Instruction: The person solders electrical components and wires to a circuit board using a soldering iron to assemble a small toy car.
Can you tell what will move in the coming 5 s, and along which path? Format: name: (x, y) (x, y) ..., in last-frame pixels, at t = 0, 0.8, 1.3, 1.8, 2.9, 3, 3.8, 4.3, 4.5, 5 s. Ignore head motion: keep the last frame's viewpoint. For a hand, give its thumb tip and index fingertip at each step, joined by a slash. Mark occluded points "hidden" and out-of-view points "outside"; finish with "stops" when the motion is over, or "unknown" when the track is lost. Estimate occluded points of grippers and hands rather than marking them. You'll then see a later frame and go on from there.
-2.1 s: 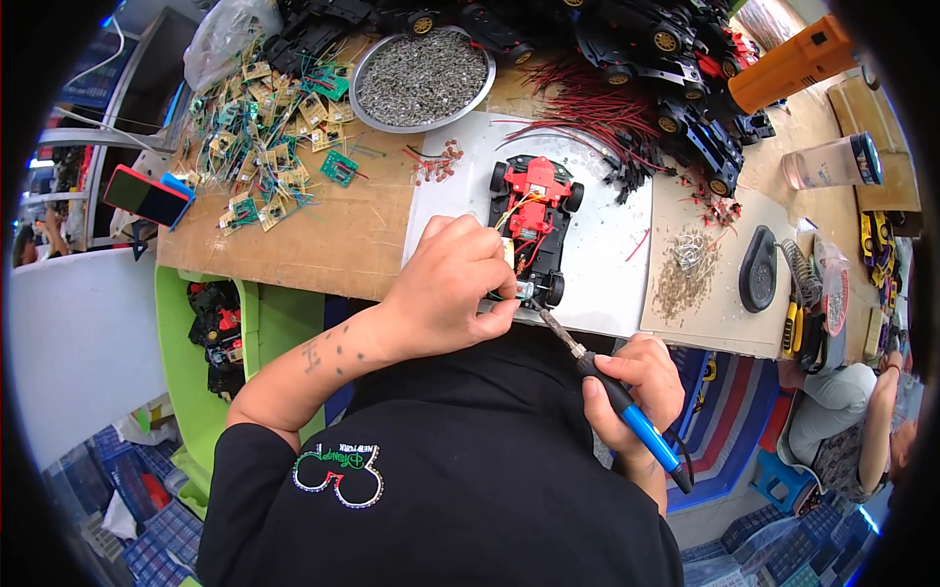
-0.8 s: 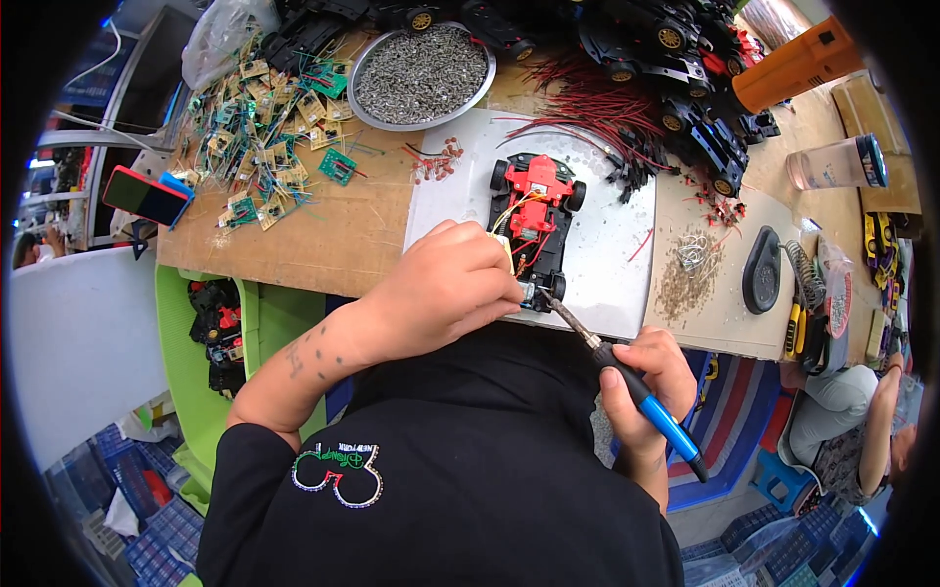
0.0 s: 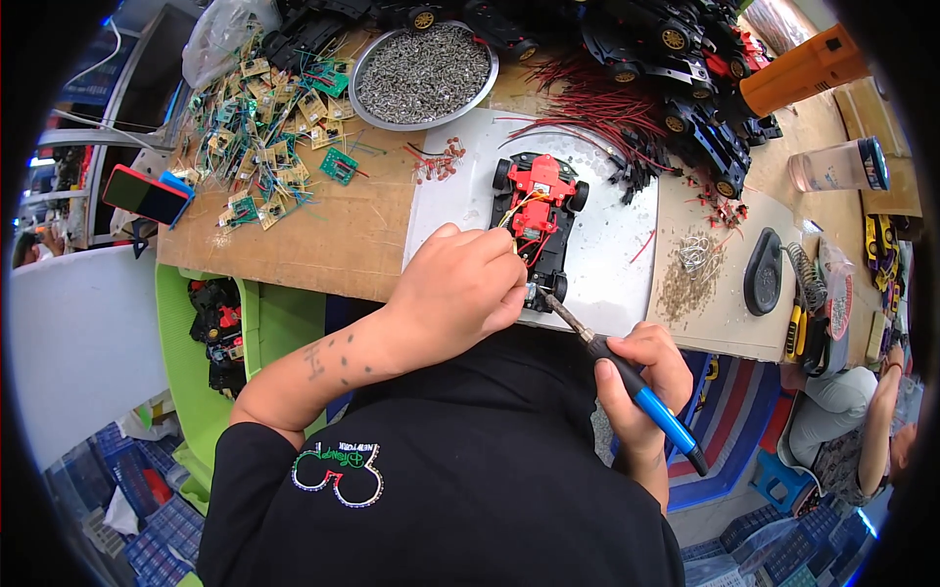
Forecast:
blue and black soldering iron: (627, 376) (635, 339) (602, 291) (598, 282) (559, 265) (559, 266) (598, 326) (602, 346) stops
black and red toy car chassis: (536, 229) (536, 229) (536, 229) (536, 229) (513, 192) (514, 192) stops
left hand: (514, 292)/(508, 287) (514, 289)/(508, 284) (522, 291)/(514, 287) (510, 270)/(500, 256) (492, 266)/(489, 260) (497, 269)/(492, 264) (497, 266)/(505, 257) (500, 263)/(506, 253) stops
right hand: (595, 361)/(614, 346) (598, 349)/(630, 314) (555, 311)/(583, 273) (555, 303)/(577, 265) (529, 267)/(534, 249) (527, 269)/(531, 250) (556, 336)/(588, 289) (577, 344)/(596, 321) stops

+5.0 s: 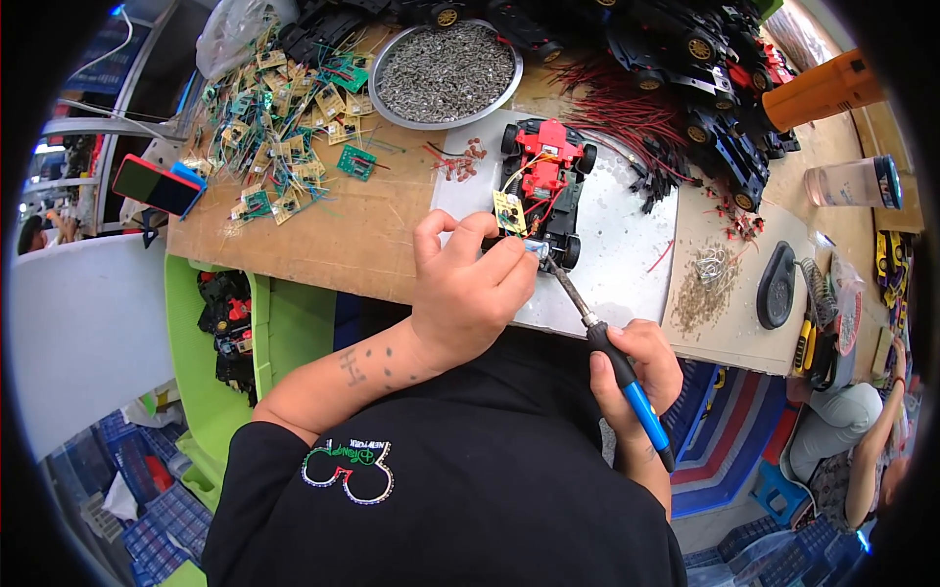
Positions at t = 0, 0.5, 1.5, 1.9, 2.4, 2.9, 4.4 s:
blue and black soldering iron: (614, 360) (624, 356) (624, 349) (624, 347) (623, 294) (584, 227) (637, 310)
left hand: (521, 267)/(526, 258) (518, 265)/(526, 255) (522, 264)/(522, 253) (523, 266)/(522, 260) (521, 268)/(524, 260) (520, 267)/(527, 254) (303, 205)/(301, 198)
right hand: (592, 354)/(611, 333) (600, 353)/(621, 332) (602, 347)/(624, 326) (602, 344)/(623, 323) (581, 296)/(597, 265) (559, 235)/(557, 193) (614, 312)/(639, 282)

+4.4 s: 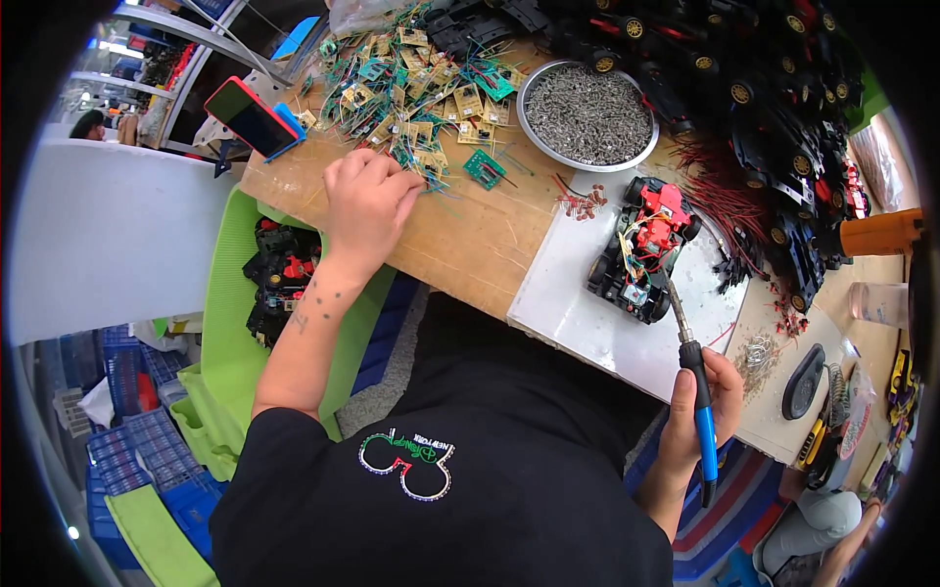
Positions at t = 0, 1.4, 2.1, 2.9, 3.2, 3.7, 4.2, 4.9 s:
blue and black soldering iron: (696, 376) (695, 393) (695, 386) (742, 420) (806, 451) (829, 451) (833, 442) (833, 442)
small beige circuit board with wires: (630, 255) (630, 255) (630, 255) (630, 255) (635, 263) (635, 261) (617, 299) (643, 290)
left hand: (414, 189)/(414, 183) (590, 299)/(599, 293) (601, 312)/(619, 308) (572, 258)/(583, 240) (592, 266)/(616, 240) (603, 269)/(616, 258) (589, 311)/(596, 299) (606, 303)/(632, 285)
right hand: (677, 372)/(704, 352) (661, 383)/(679, 367) (662, 376)/(679, 359) (714, 409)/(731, 392) (798, 443)/(809, 435) (819, 438)/(830, 427) (675, 319)/(681, 296) (649, 340)/(646, 320)

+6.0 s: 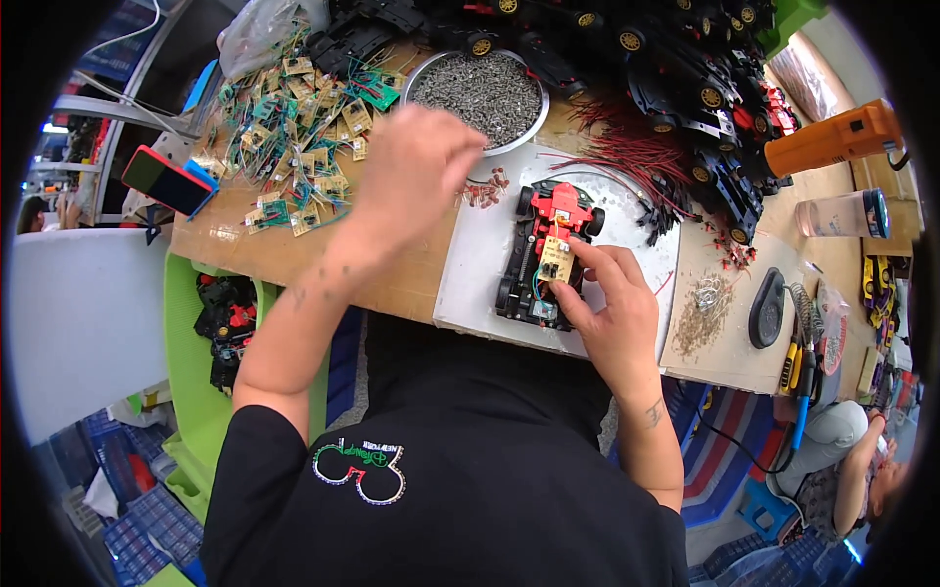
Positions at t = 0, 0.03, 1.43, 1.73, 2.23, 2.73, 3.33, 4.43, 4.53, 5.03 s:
orange electric screwdriver: (830, 139) (830, 139) (830, 139) (830, 139) (785, 205) (780, 304) (764, 295) (761, 235) (760, 234) (751, 208)
left hand: (479, 162)/(480, 152) (473, 149)/(472, 140) (547, 250)/(547, 238) (552, 264)/(549, 255) (561, 268)/(555, 260) (560, 267)/(556, 254) (558, 267)/(553, 258) (554, 273)/(539, 255) (551, 268)/(536, 253) (536, 241)/(524, 210)
right hand: (558, 287)/(576, 244) (557, 286)/(575, 244) (554, 287)/(572, 243) (692, 209)/(729, 176) (719, 190)/(717, 112) (785, 306)/(739, 199) (696, 279)/(686, 213) (720, 221)/(672, 148) (716, 217)/(671, 148) (668, 157)/(663, 134)

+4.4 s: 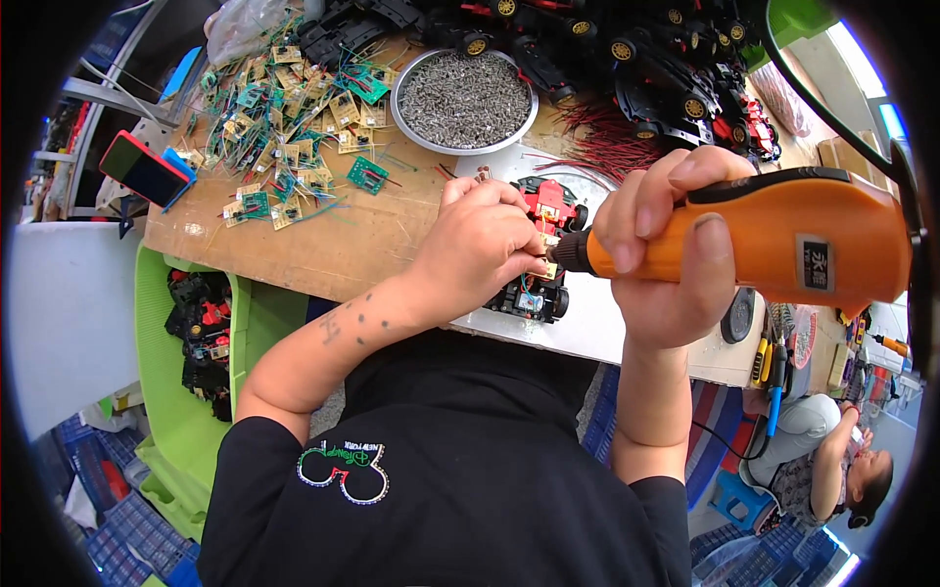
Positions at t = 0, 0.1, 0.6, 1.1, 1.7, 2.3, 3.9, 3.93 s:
black and red toy car chassis: (539, 249) (539, 249) (539, 249) (511, 248) hidden hidden hidden hidden
small beige circuit board with wires: (545, 260) (545, 260) (545, 260) (520, 265) hidden hidden hidden hidden
orange electric screwdriver: (749, 239) (747, 238) (737, 216) (745, 207) (762, 209) (808, 162) stops
left hand: (540, 270)/(526, 252) (537, 266)/(524, 251) (524, 239)/(513, 209) (512, 284)/(510, 236) (215, 231)/(188, 210) outside (518, 261)/(514, 226) (518, 261)/(514, 226)
right hand: (715, 226)/(673, 161) (712, 223)/(672, 161) (667, 167)/(661, 146) (739, 186)/(709, 126) (743, 184)/(736, 147) (752, 263)/(788, 249) (555, 297)/(563, 296) (553, 295)/(560, 295)

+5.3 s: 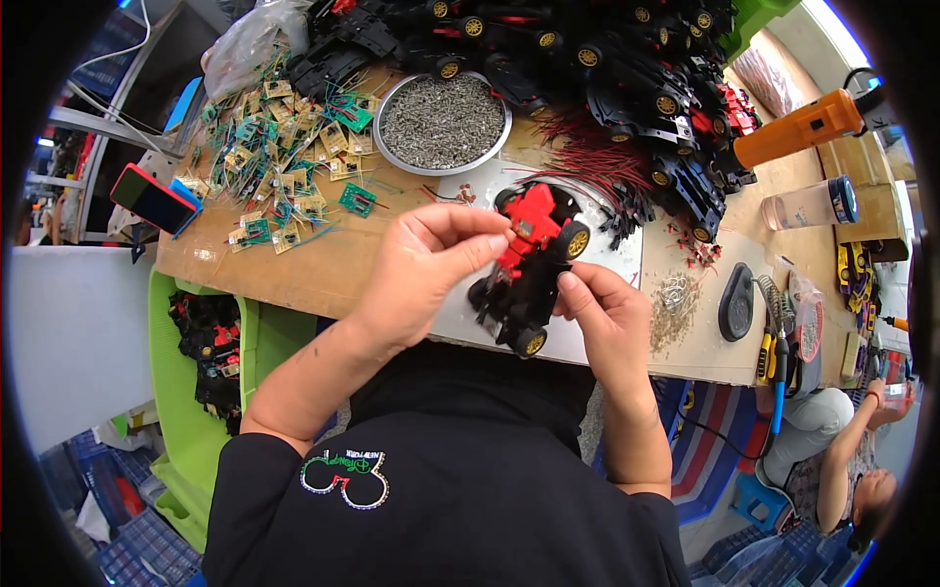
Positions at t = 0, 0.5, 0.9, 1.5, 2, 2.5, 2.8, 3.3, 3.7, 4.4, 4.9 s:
black and red toy car chassis: (529, 267) (519, 284) (530, 281) (520, 289) (522, 286) (525, 279) (528, 276) (530, 279) (536, 273) (536, 268) (531, 264)
tiny red and black switch: hidden hidden hidden hidden hidden hidden (588, 291) (540, 315) (537, 307) hidden hidden
left hand: (499, 246)/(502, 222) (534, 247)/(534, 253) (535, 283)/(537, 269) (540, 264)/(546, 251) (540, 252)/(534, 252) (538, 242)/(532, 228) (527, 297)/(530, 258) (523, 280)/(523, 262) (535, 271)/(528, 262) (530, 258)/(528, 251) (448, 133)/(444, 127)
right hand: (554, 282)/(554, 268) (559, 272)/(567, 255) (558, 278)/(552, 263) (550, 279)/(553, 264) (676, 235)/(680, 231) (654, 256)/(656, 258) (595, 292)/(595, 288) (549, 323)/(555, 315) (538, 313)/(558, 292) (535, 294)/(544, 272) (705, 212)/(768, 201)

